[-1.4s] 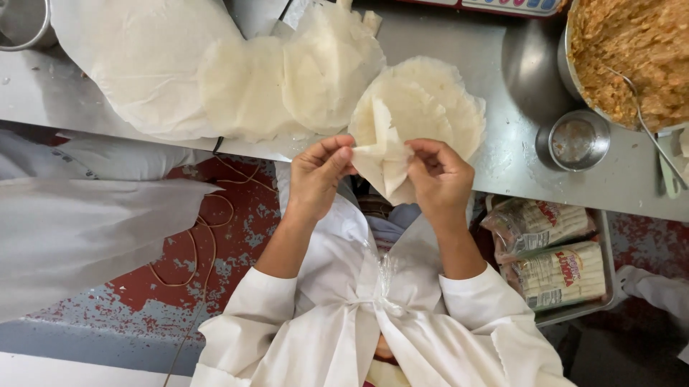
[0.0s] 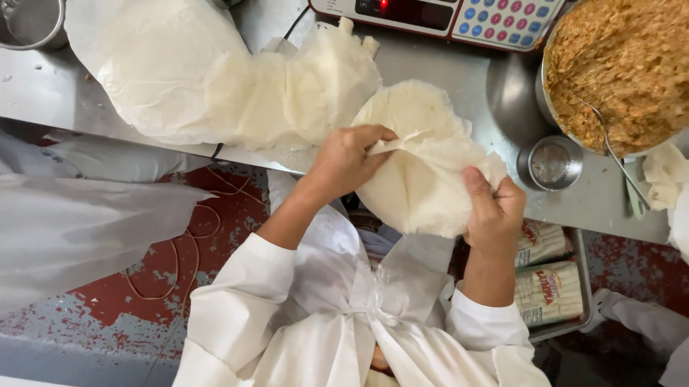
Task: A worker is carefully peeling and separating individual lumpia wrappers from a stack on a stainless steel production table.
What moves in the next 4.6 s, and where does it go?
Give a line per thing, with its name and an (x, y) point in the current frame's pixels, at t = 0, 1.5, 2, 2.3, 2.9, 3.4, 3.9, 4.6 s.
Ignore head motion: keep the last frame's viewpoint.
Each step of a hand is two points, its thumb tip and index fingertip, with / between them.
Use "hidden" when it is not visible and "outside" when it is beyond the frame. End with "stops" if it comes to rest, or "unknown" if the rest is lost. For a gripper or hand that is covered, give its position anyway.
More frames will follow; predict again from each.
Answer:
stack of round lumpia wrappers: (436, 181) (575, 186) (422, 136) (424, 134) (419, 128) (415, 125) stops
thin lumpia wrapper: (390, 177) (350, 110) (308, 87) stops
left hand: (388, 151)/(391, 139) (340, 77)/(336, 54) (363, 115)/(390, 116) (381, 149)/(382, 138) (379, 171)/(383, 165) (371, 174)/(376, 169) (376, 173)/(371, 166) (357, 155)/(363, 144)
right hand: (468, 168)/(458, 175) (644, 205)/(634, 163) (439, 197)/(423, 176) (400, 180)/(406, 151) (383, 168)/(385, 159) (393, 166)/(382, 167) (385, 164)/(378, 169) (397, 165)/(400, 159)

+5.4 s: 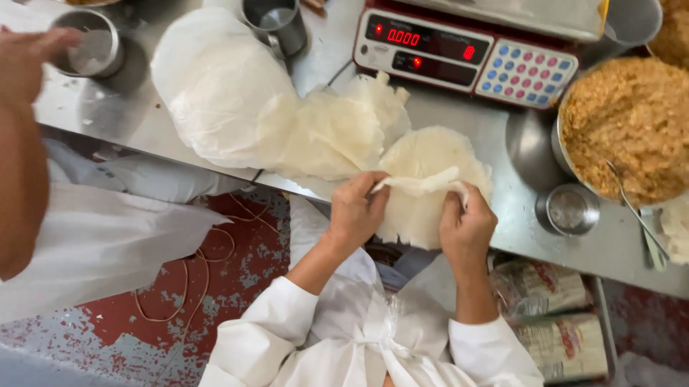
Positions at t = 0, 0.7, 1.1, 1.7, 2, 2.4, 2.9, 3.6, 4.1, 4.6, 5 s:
stack of round lumpia wrappers: (439, 167) (439, 167) (439, 167) (434, 185) (440, 186) (444, 189) (446, 188) (424, 176) (429, 184) (418, 194) (419, 195)
thin lumpia wrapper: (404, 204) (376, 193) (423, 181) (328, 123) stops
thin lumpia wrapper: (433, 204) (459, 218) (482, 195) (345, 131) stops
thin lumpia wrapper: hidden hidden hidden hidden hidden hidden hidden hidden hidden (426, 211) (444, 204)
left hand: (388, 185)/(392, 178) (349, 159)/(357, 170) (423, 203)/(419, 176) (368, 194)/(378, 202) (414, 231)/(410, 214) (406, 217)/(402, 209) (406, 213)/(407, 209) (362, 219)/(359, 203) (379, 219)/(380, 213) (387, 185)/(380, 163) (395, 180)/(397, 189)
right hand: (450, 191)/(448, 185) (506, 199)/(496, 202) (516, 191)/(493, 178) (437, 236)/(440, 234) (415, 235)/(426, 224) (413, 216)/(410, 213) (401, 226)/(413, 217) (405, 224)/(405, 227) (386, 218)/(395, 211) (435, 212)/(447, 215) (454, 186)/(451, 179)

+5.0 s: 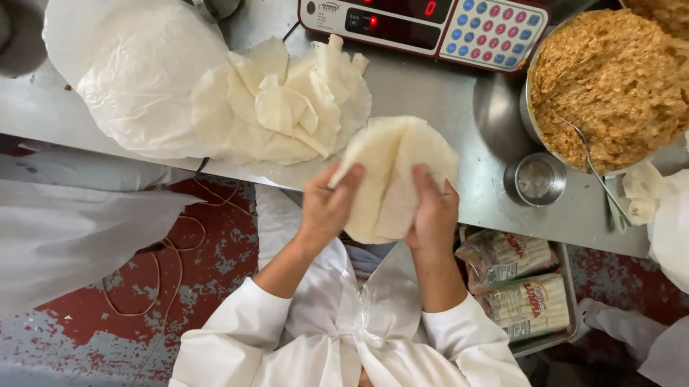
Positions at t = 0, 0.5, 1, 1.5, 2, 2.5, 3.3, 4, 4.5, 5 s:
stack of round lumpia wrappers: (382, 177) (233, 158) (352, 199) (396, 177) (437, 193) (420, 171) (420, 171) (431, 186) (455, 196) (558, 219)
thin lumpia wrapper: (411, 183) (417, 180) (417, 136) (316, 99) stops
thin lumpia wrapper: hidden hidden hidden hidden hidden (385, 191) (395, 193) (401, 201) (406, 186) (409, 175)
left hand: (355, 163)/(358, 172) (151, 153)/(171, 143) (292, 192)/(299, 183) (367, 229)/(361, 209) (392, 188)/(395, 171) (377, 191)/(377, 177) (384, 194)/(387, 189) (405, 196)/(409, 191) (387, 163)/(383, 162) (365, 150)/(357, 156)
right hand: (419, 165)/(415, 157) (478, 153)/(460, 140) (395, 179)/(416, 115) (344, 193)/(355, 193) (454, 202)/(494, 183) (393, 194)/(392, 192) (406, 193)/(406, 187) (421, 200)/(429, 179) (501, 190)/(493, 195) (655, 225)/(636, 186)

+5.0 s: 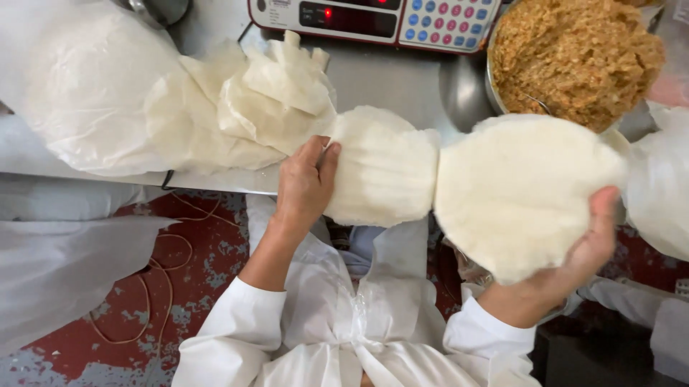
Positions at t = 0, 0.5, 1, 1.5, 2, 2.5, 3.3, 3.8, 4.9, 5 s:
stack of round lumpia wrappers: (527, 196) (410, 127) (402, 140) stops
thin lumpia wrapper: (379, 167) (330, 165) (319, 161) (319, 168) (307, 166) (309, 170) (318, 175) (317, 193) (312, 197) (297, 187)
thin lumpia wrapper: hidden hidden hidden hidden hidden hidden hidden (335, 173) (357, 188) (376, 179)
left hand: (331, 146)/(325, 153) (271, 180)/(273, 169) (282, 193)/(284, 182) (280, 191)/(274, 175) (286, 208)/(264, 181) (286, 213)/(270, 185) (293, 201)/(299, 193) (301, 197)/(295, 180) (272, 158)/(289, 166) (249, 152)/(267, 162)
right hand: (617, 191)/(598, 154) (376, 156)/(384, 141) (292, 215)/(302, 189) (324, 198)/(322, 192) (295, 209)/(292, 203) (293, 207)/(292, 206) (304, 207)/(315, 183) (324, 194)/(325, 195) (378, 165)/(373, 160) (406, 156)/(400, 152)

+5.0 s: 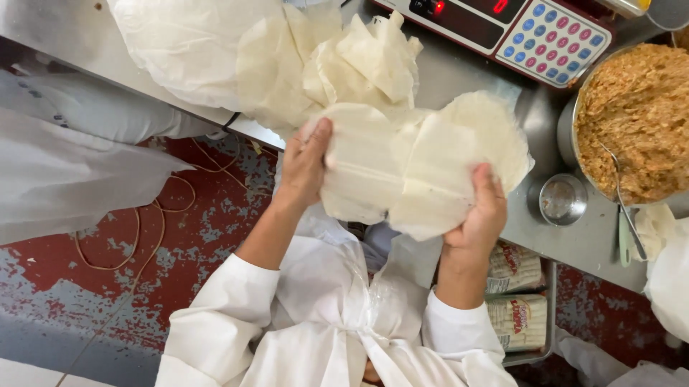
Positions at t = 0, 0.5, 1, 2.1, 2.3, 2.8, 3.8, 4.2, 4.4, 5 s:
stack of round lumpia wrappers: (482, 145) (482, 145) (477, 151) (472, 147) (447, 151) (447, 155) (440, 161) (434, 165) (433, 164) (412, 158)
loose pile of lumpia wrappers: (328, 70) (328, 70) (337, 86) (213, 40) stops
thin lumpia wrapper: (364, 163) (418, 175) (348, 80) hidden hidden hidden hidden hidden hidden hidden
thin lumpia wrapper: (441, 177) (444, 149) (366, 73) hidden hidden hidden hidden hidden hidden hidden
left hand: (330, 115)/(343, 130) (430, 156)/(421, 117) (345, 97)/(329, 94) (332, 96)/(298, 41) (405, 172)/(398, 153) (392, 163)/(393, 156) (382, 186)/(385, 174) (373, 182)/(367, 176) (366, 180)/(361, 174) (330, 150)/(339, 144)
right hand: (481, 164)/(473, 159) (484, 189)/(455, 157) (436, 185)/(449, 173) (455, 172)/(456, 167) (410, 174)/(406, 168) (391, 184)/(393, 184) (393, 178)/(393, 172) (378, 179)/(374, 177) (374, 180)/(369, 179) (386, 206)/(387, 209)

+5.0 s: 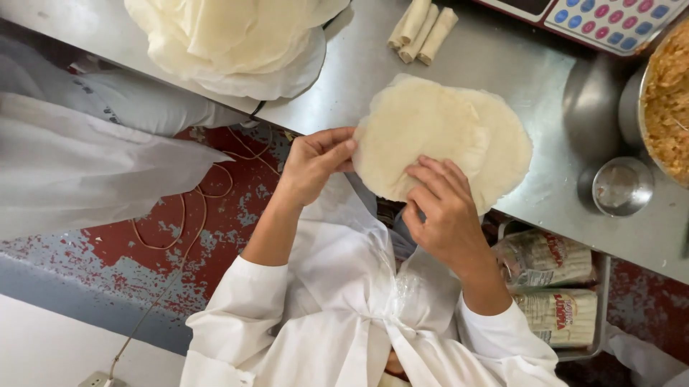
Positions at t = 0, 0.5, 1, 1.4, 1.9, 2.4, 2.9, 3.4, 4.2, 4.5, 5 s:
stack of round lumpia wrappers: (441, 143) (468, 148) stops
thin lumpia wrapper: (418, 138) (440, 142) (438, 145) (434, 145) (434, 147) (429, 150) (432, 150) (439, 151) (429, 163) (420, 168) (423, 173)
left hand: (353, 137)/(363, 131) (403, 186)/(408, 168) (399, 170)/(391, 158) (391, 165)/(386, 162) (380, 163)/(381, 160) (387, 167)/(385, 157) (387, 157)/(385, 147) (394, 164)/(400, 153) (405, 164)/(405, 161) (413, 162)/(409, 151) (415, 169)/(416, 162)
right hand: (411, 195)/(412, 198) (407, 174)/(420, 156) (396, 168)/(390, 169) (394, 167)/(390, 168) (412, 165)/(412, 171) (417, 168)/(414, 157) (436, 172)/(420, 158) (427, 166)/(419, 161) (425, 163)/(430, 155) (435, 159)/(430, 157) (426, 161)/(433, 157)

